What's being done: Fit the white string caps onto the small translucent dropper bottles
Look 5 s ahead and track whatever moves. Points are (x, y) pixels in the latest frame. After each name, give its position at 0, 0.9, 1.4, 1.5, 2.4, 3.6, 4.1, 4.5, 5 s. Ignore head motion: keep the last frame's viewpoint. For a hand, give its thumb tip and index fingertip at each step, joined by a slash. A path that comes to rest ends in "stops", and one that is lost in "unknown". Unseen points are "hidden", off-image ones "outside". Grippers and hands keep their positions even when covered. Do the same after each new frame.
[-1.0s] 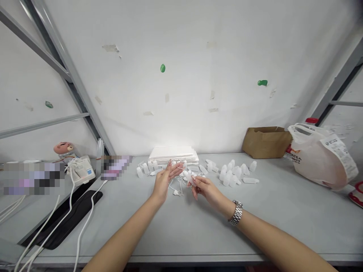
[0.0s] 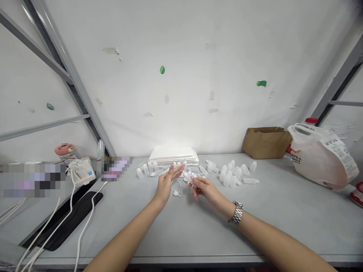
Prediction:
small translucent dropper bottle: (188, 178) (186, 178) (187, 178) (186, 178) (188, 177) (154, 166) stops
white string cap: (184, 173) (182, 173) (182, 174) (182, 174) (184, 172) (155, 163) hidden hidden hidden
left hand: (174, 165)/(183, 166) (179, 170)/(182, 169) (178, 169)/(182, 171) (179, 169)/(182, 171) (181, 168)/(185, 169) (157, 171)/(157, 167) (160, 167)/(155, 160) (192, 189)/(193, 182) (187, 184)/(187, 183)
right hand: (192, 177)/(191, 187) (190, 178)/(189, 188) (190, 178)/(189, 189) (190, 179)/(189, 189) (192, 177)/(190, 187) (192, 177)/(186, 180) (206, 172)/(204, 170) (205, 173)/(207, 174) (206, 176)/(208, 176)

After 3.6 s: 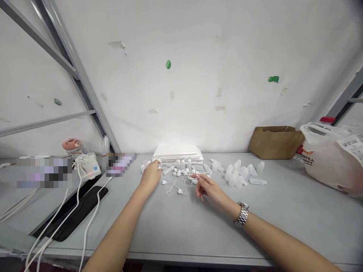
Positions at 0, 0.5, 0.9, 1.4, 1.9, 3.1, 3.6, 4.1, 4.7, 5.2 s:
small translucent dropper bottle: (208, 168) (207, 169) (207, 169) (207, 171) (208, 171) (194, 178) (195, 179) (195, 175) stops
left hand: (161, 168)/(161, 164) (164, 164)/(159, 157) (197, 188)/(197, 181) (191, 183)/(191, 182) (188, 181)/(189, 178) (188, 171)/(188, 170) (191, 174)/(190, 164) (191, 174)/(189, 165) (191, 173)/(193, 171) (192, 174)/(195, 169)
right hand: (198, 175)/(191, 178) (211, 171)/(209, 168) (210, 172)/(211, 173) (211, 175)/(212, 176) (212, 176)/(213, 176) (195, 181)/(194, 178) (194, 182)/(193, 178) (196, 179)/(195, 176) (195, 181)/(194, 177) (198, 181)/(198, 178)

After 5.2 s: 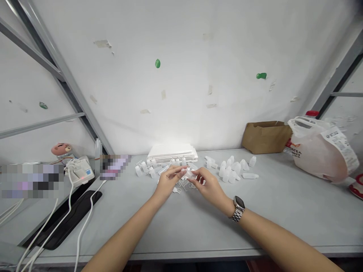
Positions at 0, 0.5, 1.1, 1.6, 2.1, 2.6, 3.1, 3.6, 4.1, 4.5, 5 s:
white string cap: hidden hidden (171, 174) (176, 178) (174, 172) (174, 169) (178, 173) (180, 171) stops
left hand: (186, 173)/(188, 167) (188, 175)/(188, 168) (178, 177)/(173, 176) (177, 181)/(177, 179) (175, 173)/(175, 171) (176, 170)/(177, 168) (180, 174)/(181, 170) (180, 171)/(180, 168) stops
right hand: (192, 179)/(192, 176) (188, 179)/(190, 180) (191, 174)/(191, 174) (191, 174)/(191, 174) (190, 176)/(190, 175) (190, 177)/(190, 176) (189, 180)/(188, 178) (188, 180)/(187, 179) (188, 179)/(188, 179) (190, 175)/(187, 177) (193, 171)/(188, 184)

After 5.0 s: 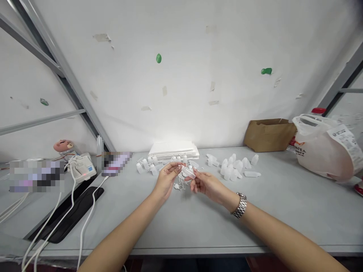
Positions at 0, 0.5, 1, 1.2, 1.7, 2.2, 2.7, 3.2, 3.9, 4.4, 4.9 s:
small translucent dropper bottle: (188, 173) (187, 172) (187, 173) (188, 174) (190, 171) (192, 169) (190, 170) (182, 168) (189, 175) stops
white string cap: (183, 168) (182, 168) (183, 168) (184, 168) (185, 165) (186, 164) (184, 167) (177, 164) (190, 168) stops
left hand: (182, 167)/(182, 165) (183, 168)/(183, 166) (183, 167)/(182, 167) (183, 167)/(183, 166) (183, 167)/(183, 165) (187, 171)/(186, 167) (190, 173)/(190, 176) (186, 168)/(189, 168) (192, 173)/(193, 177) stops
right hand: (194, 169)/(189, 181) (193, 169)/(190, 183) (190, 174)/(191, 180) (192, 173)/(189, 184) (190, 174)/(191, 176) (194, 174)/(195, 170) (194, 176)/(193, 172) (195, 175)/(189, 166) (198, 171)/(195, 174) (199, 173)/(194, 171) (198, 170)/(193, 168)

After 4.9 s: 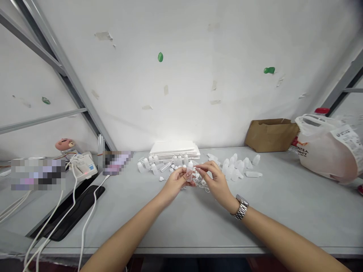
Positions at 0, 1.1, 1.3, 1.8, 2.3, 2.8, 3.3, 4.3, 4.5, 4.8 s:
white string cap: (191, 165) (195, 174) (195, 171) (193, 170) (192, 170) (190, 168) (192, 172) (192, 170) (192, 171) (193, 167)

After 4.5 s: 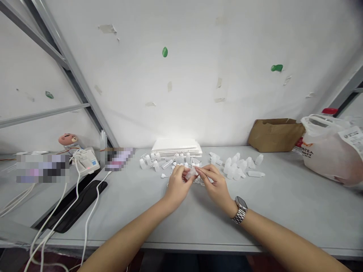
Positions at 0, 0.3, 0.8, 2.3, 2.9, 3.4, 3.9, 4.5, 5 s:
small translucent dropper bottle: (190, 173) (191, 170) (193, 174) (192, 173) (196, 170) (197, 170) (193, 170) stops
white string cap: (195, 169) (196, 165) (198, 169) (199, 169) (202, 168) (203, 165) (197, 167) stops
small white pointed cap: (163, 175) (163, 175) (163, 175) (163, 175) (163, 175) (164, 175) (184, 167) (186, 169) (186, 170)
left hand: (195, 175)/(191, 174) (194, 173)/(191, 173) (199, 177)/(193, 179) (195, 176)/(192, 174) (196, 177)/(189, 166) (165, 178)/(165, 173) (184, 164)/(186, 161) (183, 165)/(186, 166) (186, 166)/(189, 168)
right hand: (200, 173)/(193, 168) (202, 168)/(199, 163) (198, 170)/(197, 173) (199, 171)/(196, 169) (199, 169)/(198, 167) (204, 163)/(200, 165) (195, 173)/(193, 163) stops

